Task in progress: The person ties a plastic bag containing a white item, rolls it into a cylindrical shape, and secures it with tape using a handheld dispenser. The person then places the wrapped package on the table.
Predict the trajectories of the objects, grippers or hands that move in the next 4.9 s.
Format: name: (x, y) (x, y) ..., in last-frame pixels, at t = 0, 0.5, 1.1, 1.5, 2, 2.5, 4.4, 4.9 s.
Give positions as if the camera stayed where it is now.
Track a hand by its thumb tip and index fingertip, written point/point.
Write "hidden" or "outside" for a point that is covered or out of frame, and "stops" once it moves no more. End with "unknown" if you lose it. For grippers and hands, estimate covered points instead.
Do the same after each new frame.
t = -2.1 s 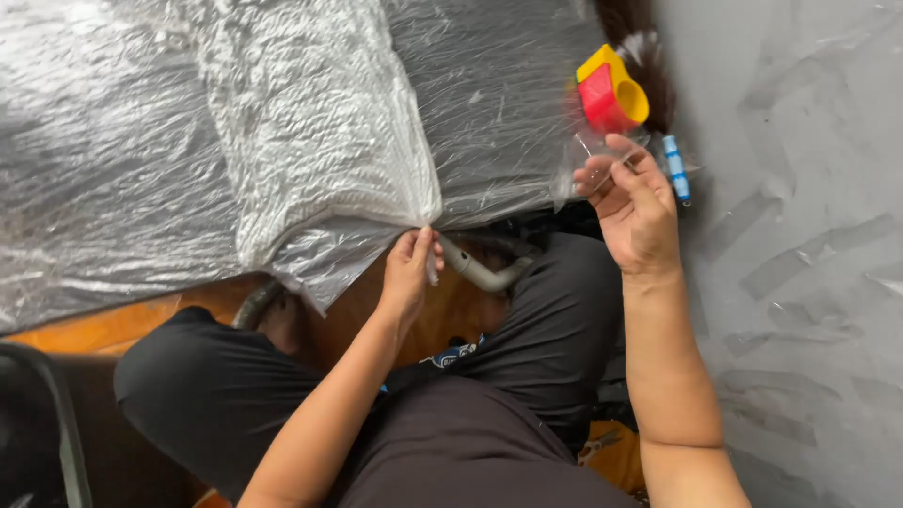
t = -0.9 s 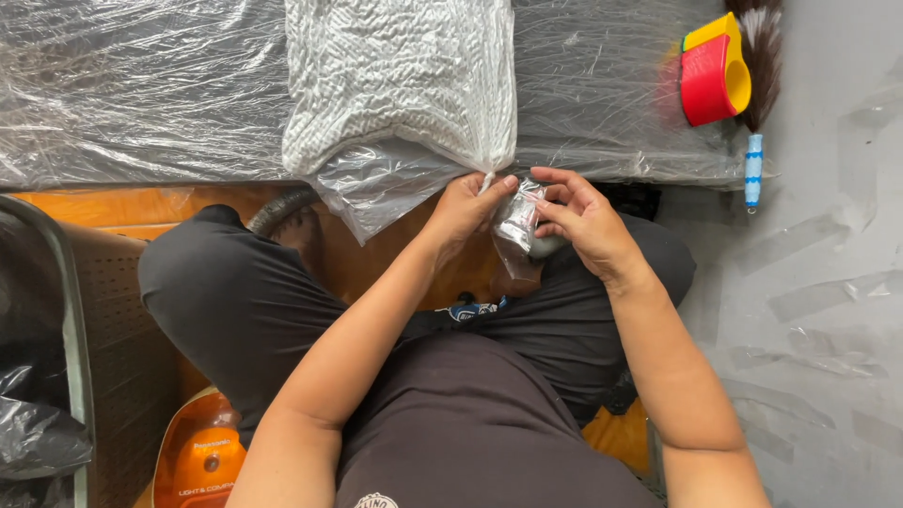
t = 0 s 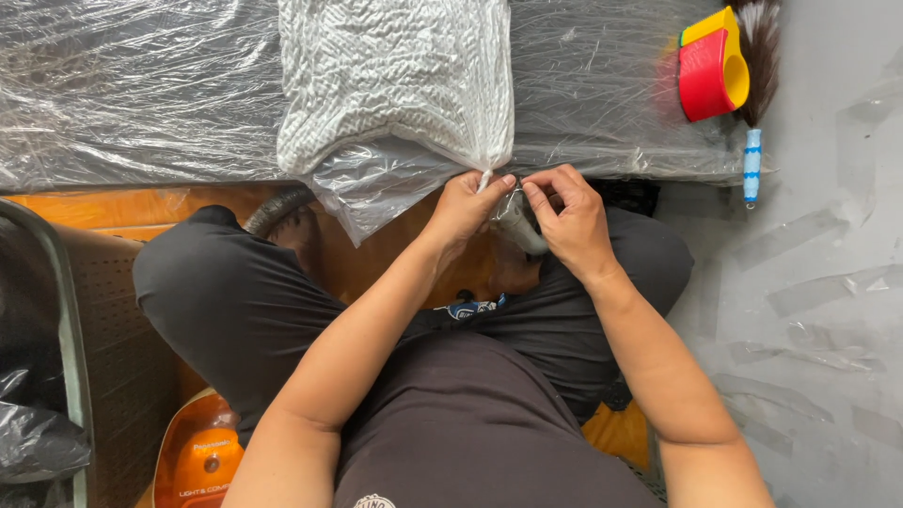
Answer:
strip of clear tape: (514, 216) (512, 221) (509, 226) (519, 218) (519, 232) (518, 241) stops
right hand: (526, 184)/(523, 181) (538, 182)/(535, 183) (531, 212)/(527, 209) (529, 234)/(527, 235) (521, 268)/(522, 274) (519, 291)/(523, 297) unknown

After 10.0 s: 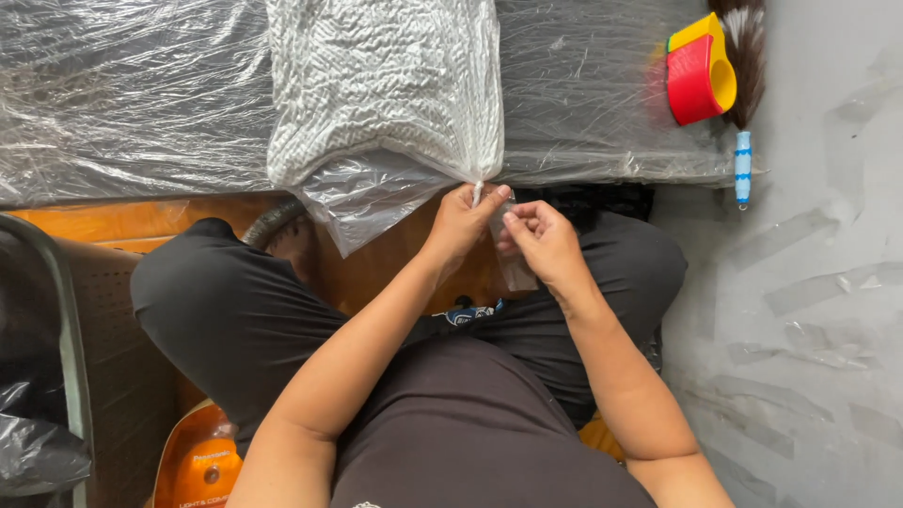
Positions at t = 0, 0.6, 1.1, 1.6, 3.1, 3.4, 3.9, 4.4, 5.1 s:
clear plastic bag with white knitted item: (385, 87) (377, 92) (378, 96) (375, 101) (376, 108) (379, 111) (374, 113) (368, 117) (367, 122)
strip of clear tape: (511, 247) (508, 216) (525, 195) (485, 213) (472, 215) (474, 219) (475, 227) (473, 233) (438, 244)
left hand: (506, 187)/(503, 197) (476, 194)/(483, 195) (466, 195)/(484, 205) (461, 195)/(477, 213) (463, 199)/(478, 224) (461, 203)/(480, 230) (451, 211)/(469, 241) (446, 222)/(470, 241) (447, 229)/(474, 239)
right hand: (510, 215)/(511, 210) (522, 203)/(519, 202) (577, 178)/(568, 180) (497, 209)/(499, 212) (474, 214)/(477, 209) (479, 218)/(479, 214) (484, 226)/(481, 220) (466, 233)/(460, 221) (434, 233)/(425, 232)

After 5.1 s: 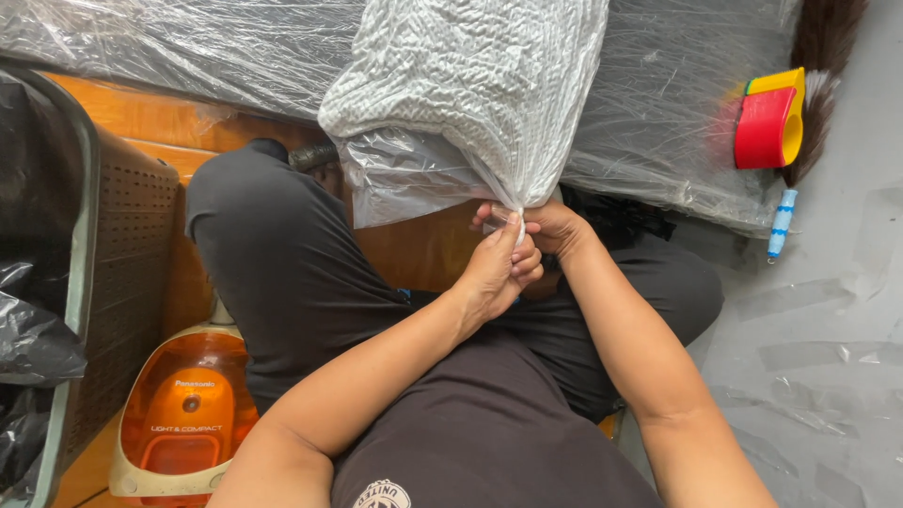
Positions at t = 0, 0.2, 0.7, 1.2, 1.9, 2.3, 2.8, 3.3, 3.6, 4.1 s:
strip of clear tape: (492, 223) (488, 223) (476, 223) (460, 234) (540, 228) (545, 223) (502, 222) (489, 219) hidden hidden
left hand: (514, 210)/(537, 226) (508, 213)/(528, 225) (510, 217)/(528, 225) (509, 212)/(520, 233) (517, 229)/(530, 224) (515, 227)/(533, 232) (520, 228)/(534, 237) (522, 230)/(525, 228) (520, 230)/(523, 219) (516, 225)/(517, 222)
right hand: (492, 211)/(481, 207) (488, 208)/(472, 208) (526, 231)/(542, 238) (471, 246)/(473, 202) (551, 221)/(560, 224) (562, 219)/(562, 228) (529, 216)/(524, 234) (520, 212)/(515, 223) (524, 213)/(517, 221) (490, 233)/(500, 225)

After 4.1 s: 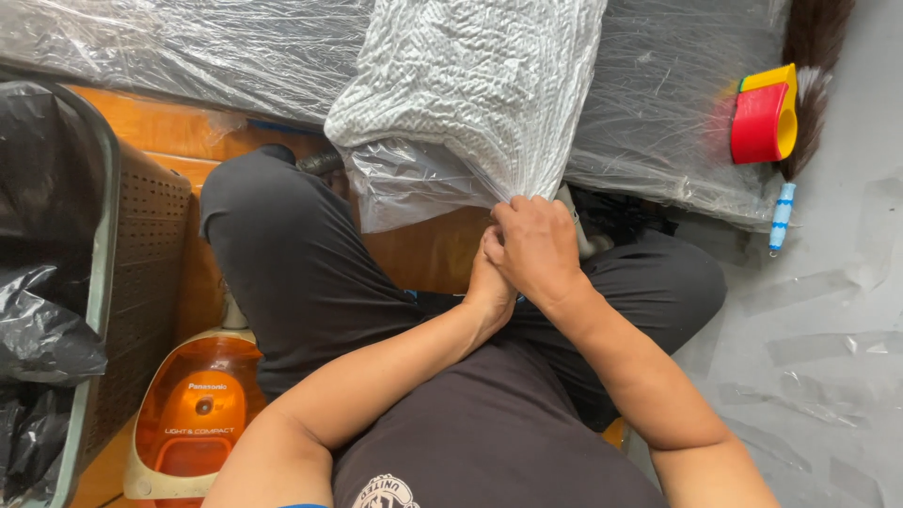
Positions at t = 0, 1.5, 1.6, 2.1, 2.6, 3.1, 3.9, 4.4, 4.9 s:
strip of clear tape: hidden hidden (489, 228) (543, 231) (553, 230) (546, 230) (549, 232) (549, 234) (556, 238)
left hand: (518, 224)/(519, 222) (518, 230)/(527, 227) (519, 231)/(528, 228) (522, 226)/(529, 227) (532, 225)/(532, 227) (531, 224)/(531, 229) (529, 225)/(530, 229) (528, 224)/(528, 229) (554, 224)/(548, 230)
right hand: (493, 233)/(503, 225) (527, 242)/(533, 234) (502, 232)/(502, 229) (557, 240)/(553, 235) (555, 240)/(564, 237) (555, 221)/(557, 219) (569, 234)/(565, 222) (575, 232)/(577, 228) (575, 231)/(584, 225)

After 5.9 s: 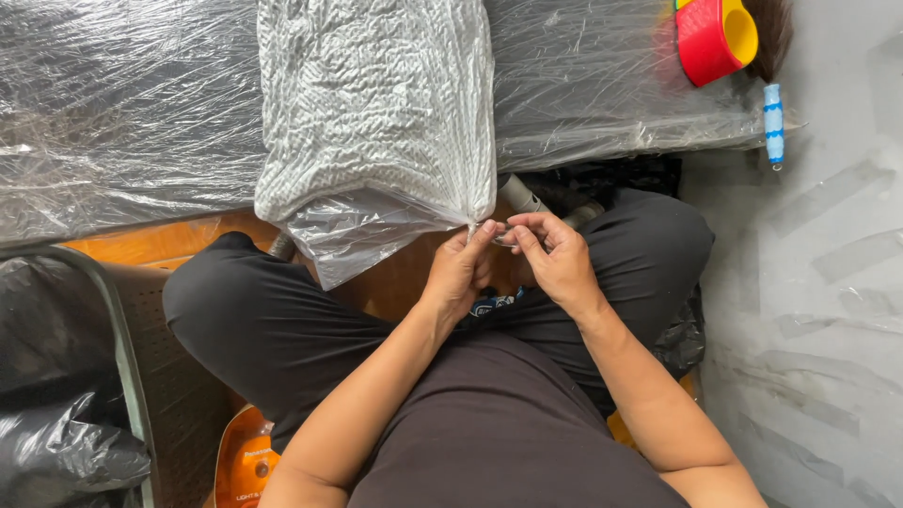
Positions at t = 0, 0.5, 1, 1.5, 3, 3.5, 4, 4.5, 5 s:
left hand: (494, 219)/(502, 228) (494, 223)/(499, 232) (492, 220)/(491, 247) (503, 228)/(502, 246) (498, 230)/(493, 247) (498, 228)/(495, 243) (497, 228)/(493, 246) (481, 224)/(484, 240) (472, 230)/(483, 240)
right hand: (515, 228)/(507, 223) (506, 232)/(506, 232) (509, 229)/(513, 229) (510, 231)/(514, 230) (513, 243)/(502, 244) (533, 212)/(522, 241) (506, 236)/(505, 242) (513, 243)/(517, 234) (509, 225)/(503, 232)

